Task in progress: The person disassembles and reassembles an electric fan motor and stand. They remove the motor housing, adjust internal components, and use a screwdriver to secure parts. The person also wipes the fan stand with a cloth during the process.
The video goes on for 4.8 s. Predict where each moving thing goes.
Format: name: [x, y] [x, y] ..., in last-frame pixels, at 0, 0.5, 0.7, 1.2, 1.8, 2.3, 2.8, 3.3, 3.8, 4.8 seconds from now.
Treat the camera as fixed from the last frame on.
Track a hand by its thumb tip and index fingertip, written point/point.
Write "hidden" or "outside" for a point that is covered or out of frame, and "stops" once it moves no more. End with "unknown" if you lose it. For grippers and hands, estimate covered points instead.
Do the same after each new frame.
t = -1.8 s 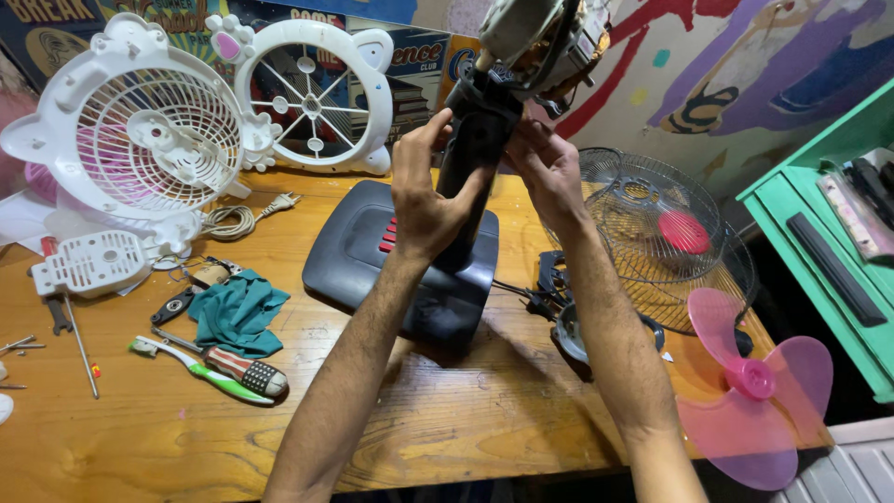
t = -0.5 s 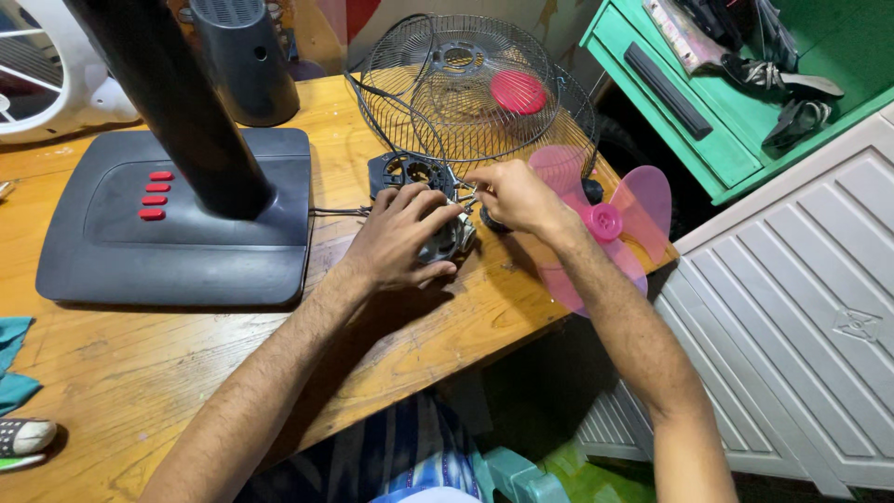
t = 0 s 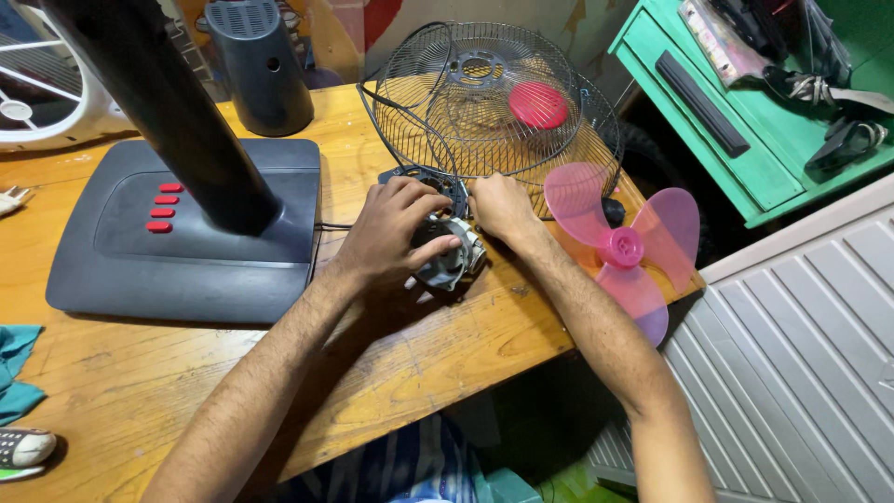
black fan stand with exposed motor: [203, 161] [203, 161] [203, 161] [203, 161] [203, 161] [203, 161] [203, 161] [203, 161] [203, 161] [184, 142]
small metal bolt: hidden hidden hidden [468, 186] [364, 166] [192, 128] [153, 122] [151, 115] [186, 75] [152, 80]
left hand: [456, 244]/[447, 204] [451, 237]/[441, 205] [447, 236]/[438, 204] [447, 224]/[441, 193] [364, 178]/[353, 145] [184, 144]/[147, 117] [115, 106]/[138, 151] [120, 117]/[108, 129] [27, 92]/[86, 139] [72, 81]/[74, 79]
right hand: [469, 199]/[474, 198] [465, 202]/[472, 199] [472, 200]/[469, 192] [474, 185]/[476, 181] [375, 160]/[375, 156] [226, 121]/[211, 125] [171, 119]/[158, 96] [179, 116]/[166, 100] [206, 78]/[194, 36] [176, 73]/[163, 56]

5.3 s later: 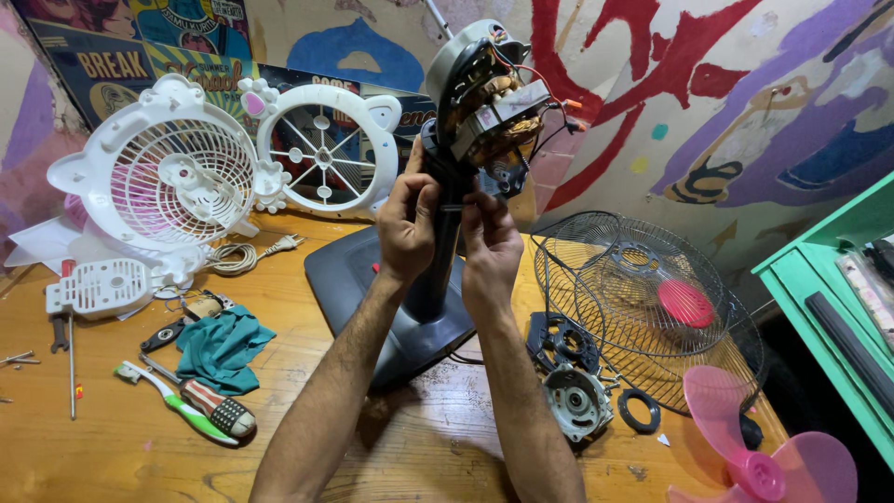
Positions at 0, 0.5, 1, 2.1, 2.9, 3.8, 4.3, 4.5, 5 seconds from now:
black fan stand with exposed motor: [443, 238] [416, 236] [442, 242] [448, 241] [437, 245] [417, 245] [408, 238] [405, 236] [402, 232]
small metal bolt: [453, 208] [419, 211] [459, 200] hidden hidden hidden hidden hidden hidden
left hand: [432, 187]/[433, 190] [401, 178]/[407, 183] [405, 183]/[403, 175] [410, 189]/[407, 181] [406, 194]/[401, 177] [403, 191]/[400, 176] [399, 186]/[400, 174] [398, 183]/[400, 170] [403, 184]/[404, 158]
right hand: [470, 208]/[466, 197] [435, 212]/[446, 184] [477, 202]/[471, 189] [465, 181]/[470, 168] [465, 176]/[466, 177] [459, 181]/[460, 174] stops

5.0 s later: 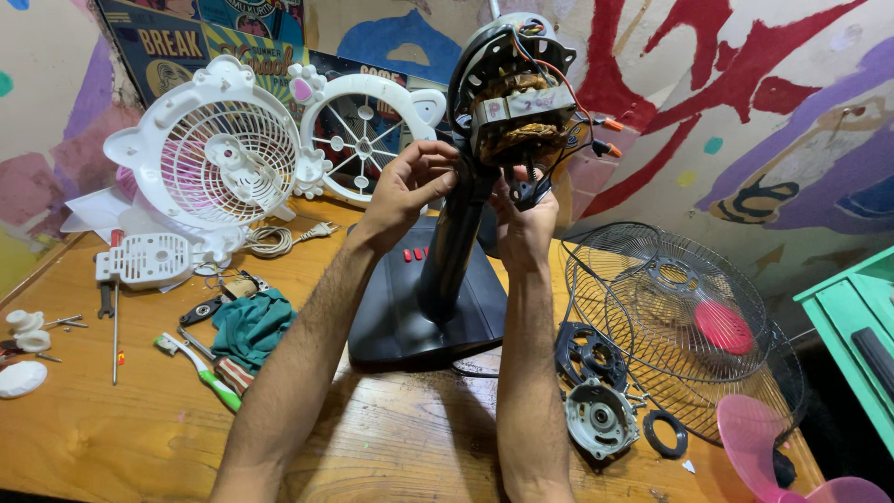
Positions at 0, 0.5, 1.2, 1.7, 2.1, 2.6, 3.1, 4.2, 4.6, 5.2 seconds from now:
black fan stand with exposed motor: [455, 229] [456, 227] [459, 227] [461, 227] [460, 230] [456, 227] [427, 228] [454, 218] stops
left hand: [453, 178]/[456, 152] [452, 182]/[450, 146] [506, 182]/[449, 108] [505, 179]/[453, 110] [505, 181]/[452, 109] [494, 179]/[453, 106] [445, 164]/[443, 131] [446, 167]/[436, 160] [442, 165]/[435, 161] [431, 162]/[427, 162]
right hand: [502, 179]/[513, 170] [501, 178]/[512, 165] [497, 182]/[511, 166] [500, 187]/[508, 170] [496, 180]/[497, 168] [497, 171]/[486, 186] [473, 171]/[463, 176] [486, 170]/[488, 159] [488, 174]/[490, 164] [486, 167]/[485, 155]

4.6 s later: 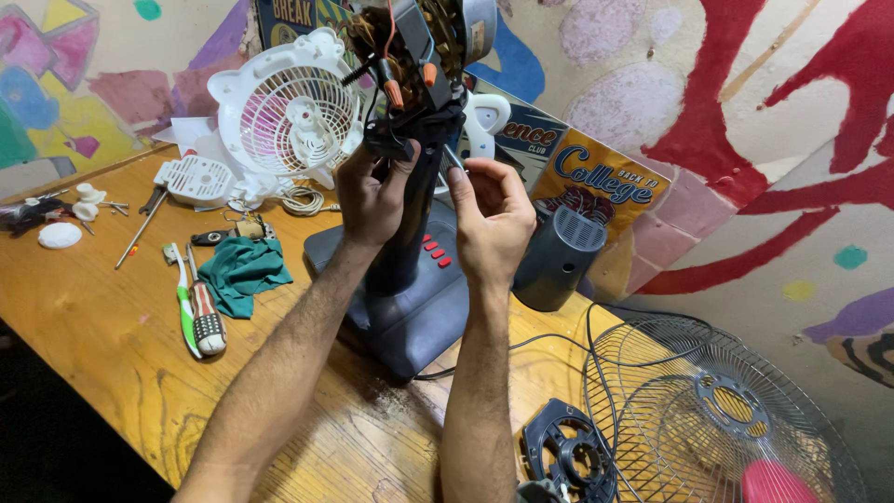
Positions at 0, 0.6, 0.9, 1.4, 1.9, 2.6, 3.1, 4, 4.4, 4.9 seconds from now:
black fan stand with exposed motor: [413, 212] [418, 213] [416, 214] [415, 215] [417, 214] [414, 212] [398, 202] [373, 194] [378, 190] [364, 183]
left hand: [412, 149]/[409, 144] [408, 145]/[405, 144] [405, 147]/[391, 113] [407, 143]/[388, 105] [408, 144]/[395, 109] [408, 147]/[394, 115] [395, 138]/[378, 102] [375, 125]/[358, 85] [376, 126]/[356, 87] [369, 128]/[356, 95]
right hand: [456, 173]/[468, 165] [461, 166]/[467, 154] [461, 165]/[467, 154] [453, 167]/[461, 157] [444, 166]/[456, 154] [443, 151]/[452, 157] [436, 121]/[434, 143] [414, 144]/[421, 136] [436, 129]/[424, 154] [406, 140]/[422, 155]

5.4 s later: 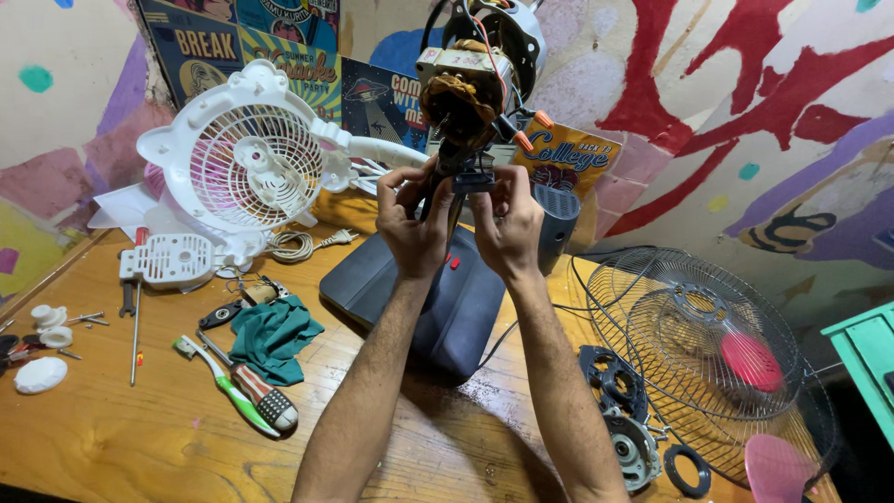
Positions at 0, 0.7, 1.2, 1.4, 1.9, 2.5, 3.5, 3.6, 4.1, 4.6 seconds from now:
left hand: [449, 184]/[422, 172] [449, 187]/[421, 185] [449, 186]/[424, 187] [450, 185]/[425, 184] [455, 178]/[434, 160] [460, 186]/[439, 170] [461, 191]/[436, 181] [461, 191]/[443, 172] [461, 190]/[441, 178] [461, 187]/[445, 167]
right hand: [477, 185]/[491, 181] [481, 186]/[489, 183] [486, 174]/[466, 189] [480, 184]/[486, 179] [495, 165]/[473, 205] [491, 162]/[475, 193] [493, 177]/[494, 186] [482, 197]/[499, 175] [494, 167]/[484, 196] [487, 190]/[498, 182]

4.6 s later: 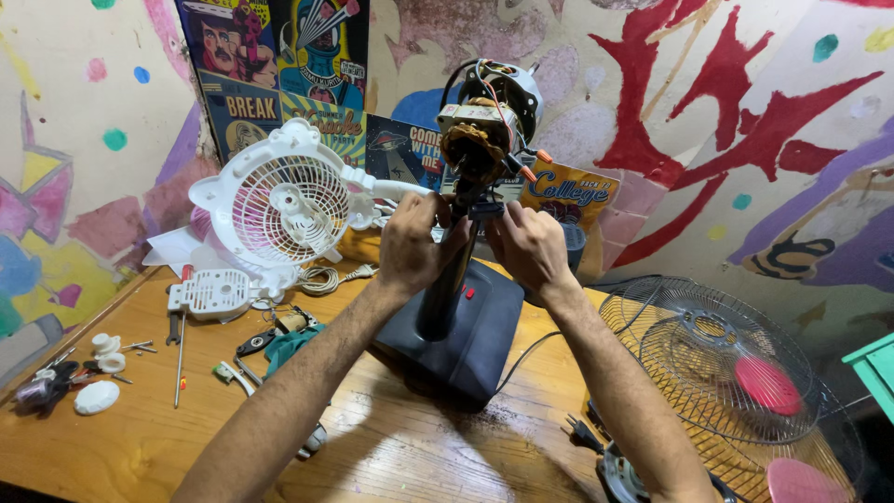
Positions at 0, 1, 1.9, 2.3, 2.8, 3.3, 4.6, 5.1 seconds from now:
black fan stand with exposed motor: [454, 263] [427, 259] [418, 249] [416, 245] [408, 258] [389, 265] stops
teal cloth: [291, 347] [291, 347] [291, 347] [291, 347] [291, 347] [291, 347] [297, 347] [273, 273]
screwdriver with American flag handle: [310, 437] [310, 437] [310, 437] [310, 437] [310, 437] [310, 437] [287, 390] [325, 319]
left hand: [466, 221]/[452, 205] [460, 219]/[443, 194] [456, 218]/[439, 187] [457, 218]/[437, 187] [453, 231]/[429, 191] [382, 309]/[375, 291] [282, 336]/[288, 324] [242, 265]/[249, 252]
right hand: [489, 224]/[499, 216] [482, 224]/[495, 219] [484, 230]/[492, 225] [487, 200]/[481, 231] [475, 217]/[483, 216] [399, 339]/[416, 333] [310, 385]/[314, 364] [365, 309]/[356, 300]

